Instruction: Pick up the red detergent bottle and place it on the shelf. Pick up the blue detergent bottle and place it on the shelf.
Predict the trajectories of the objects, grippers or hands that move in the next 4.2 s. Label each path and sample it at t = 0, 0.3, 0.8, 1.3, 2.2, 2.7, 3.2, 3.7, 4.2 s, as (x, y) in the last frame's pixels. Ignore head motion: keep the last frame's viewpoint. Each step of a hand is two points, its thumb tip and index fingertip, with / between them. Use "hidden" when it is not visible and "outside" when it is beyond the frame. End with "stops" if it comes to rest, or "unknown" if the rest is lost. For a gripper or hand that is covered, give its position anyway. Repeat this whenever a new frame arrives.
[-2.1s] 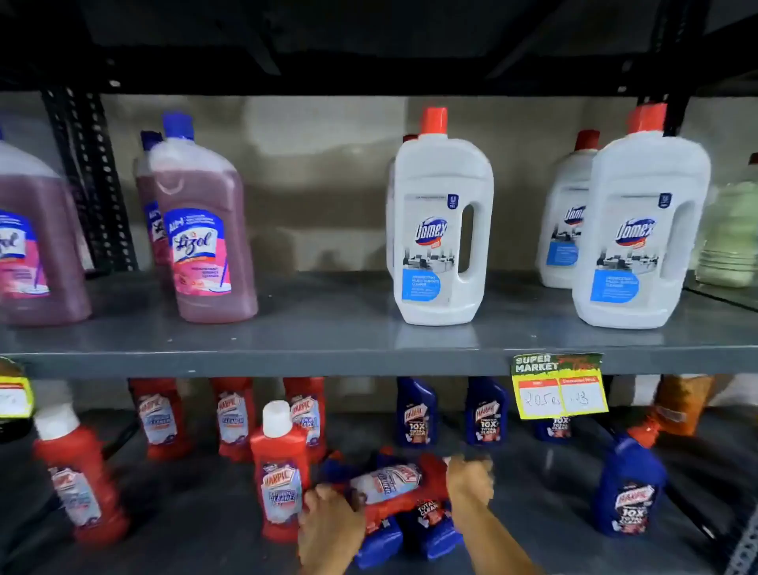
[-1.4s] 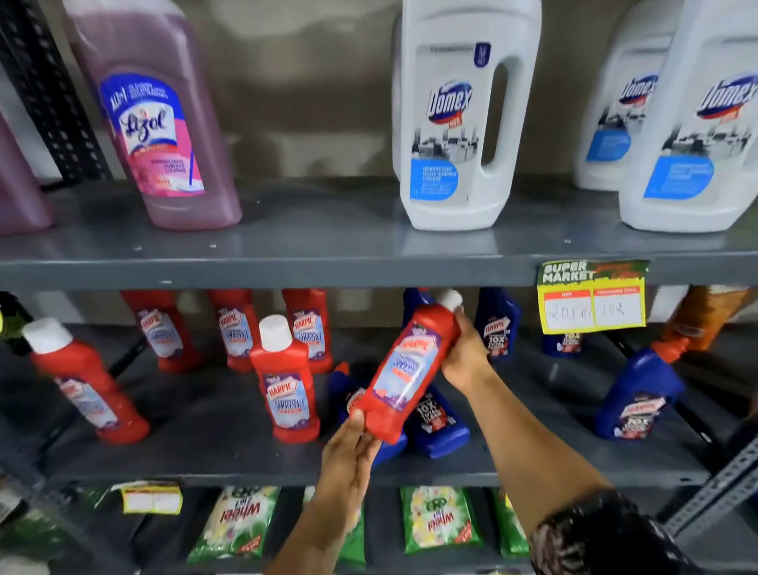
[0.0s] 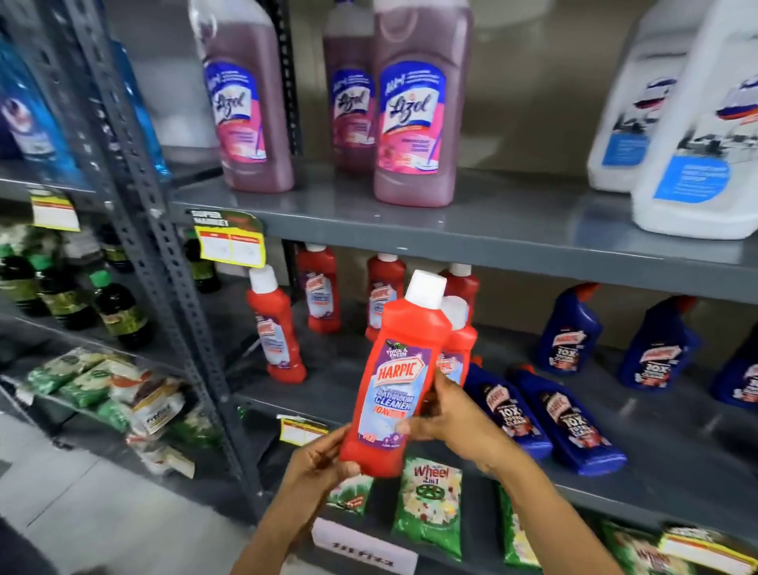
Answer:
red Harpic bottle with white cap: (397, 382) (365, 342) (359, 335) (358, 343) stops
blue Harpic bottle with orange cap: (568, 423) (568, 423) (568, 423) (568, 423) (563, 425) (583, 411) (594, 393) (640, 406) (718, 431)
left hand: (362, 474)/(359, 431) (339, 400)/(343, 387) (354, 387)/(347, 363) (355, 408)/(349, 382) (547, 374)/(533, 373) (571, 349)/(570, 357) (598, 322)/(594, 322) (645, 347)/(657, 340) (736, 378)/(729, 355)
right hand: (397, 430)/(398, 374) (365, 379)/(380, 347) (364, 364)/(381, 330) (371, 384)/(389, 354) (564, 449)/(609, 432) (574, 452)/(599, 429) (635, 420)/(608, 406) (663, 434)/(649, 418) (737, 455)/(731, 436)

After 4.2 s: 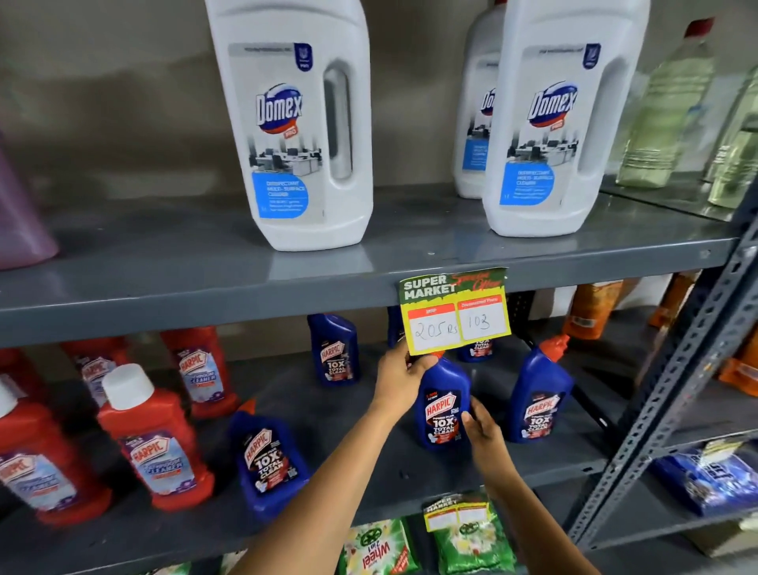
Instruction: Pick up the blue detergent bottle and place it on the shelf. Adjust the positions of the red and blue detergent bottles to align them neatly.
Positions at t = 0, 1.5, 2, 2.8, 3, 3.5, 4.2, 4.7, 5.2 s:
red Harpic bottle with white cap: (36, 462) (36, 462) (36, 462) (36, 462) (36, 462) (36, 462) (48, 458) (50, 455) (40, 460)
blue Harpic bottle with orange cap: (267, 462) (279, 454) (280, 419) (339, 407) stops
red Harpic bottle with white cap: (155, 442) (155, 442) (155, 442) (155, 442) (155, 442) (155, 442) (159, 446) (173, 435) (166, 438)
left hand: (431, 355)/(427, 334) (268, 440)/(278, 444) (258, 425)/(275, 406) (323, 419)/(321, 394) (325, 422)/(322, 394) (273, 462)/(275, 455) (109, 518)/(29, 523) (110, 510)/(34, 515) (107, 514)/(26, 516)
right hand: (461, 415)/(459, 398) (303, 459)/(300, 462) (298, 458)/(299, 433) (363, 443)/(357, 402) (363, 437)/(363, 399) (358, 497)/(374, 454) (127, 527)/(220, 475) (147, 503)/(219, 480) (145, 503)/(220, 479)

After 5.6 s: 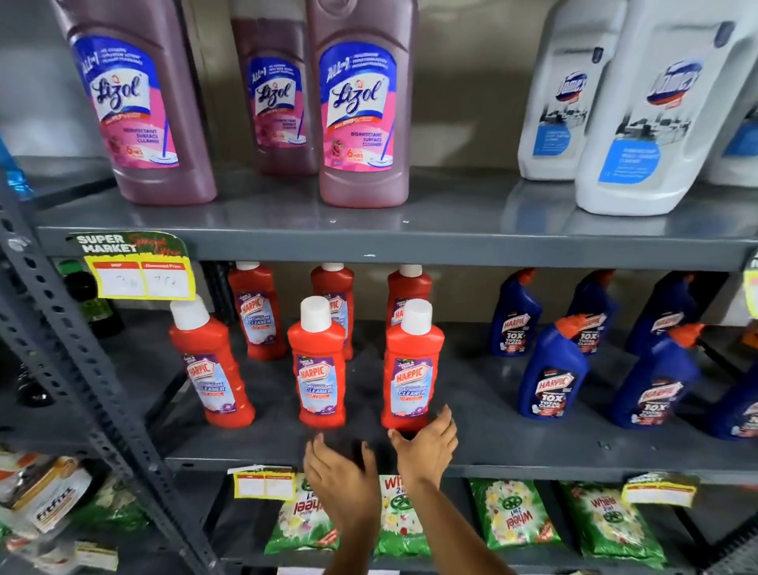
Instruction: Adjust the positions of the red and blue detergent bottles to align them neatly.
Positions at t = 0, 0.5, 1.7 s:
left hand: (365, 448)/(325, 443) (514, 444)/(479, 420) (578, 411)/(517, 399)
right hand: (392, 433)/(447, 410) (544, 423)/(586, 413) (602, 418)/(669, 408)

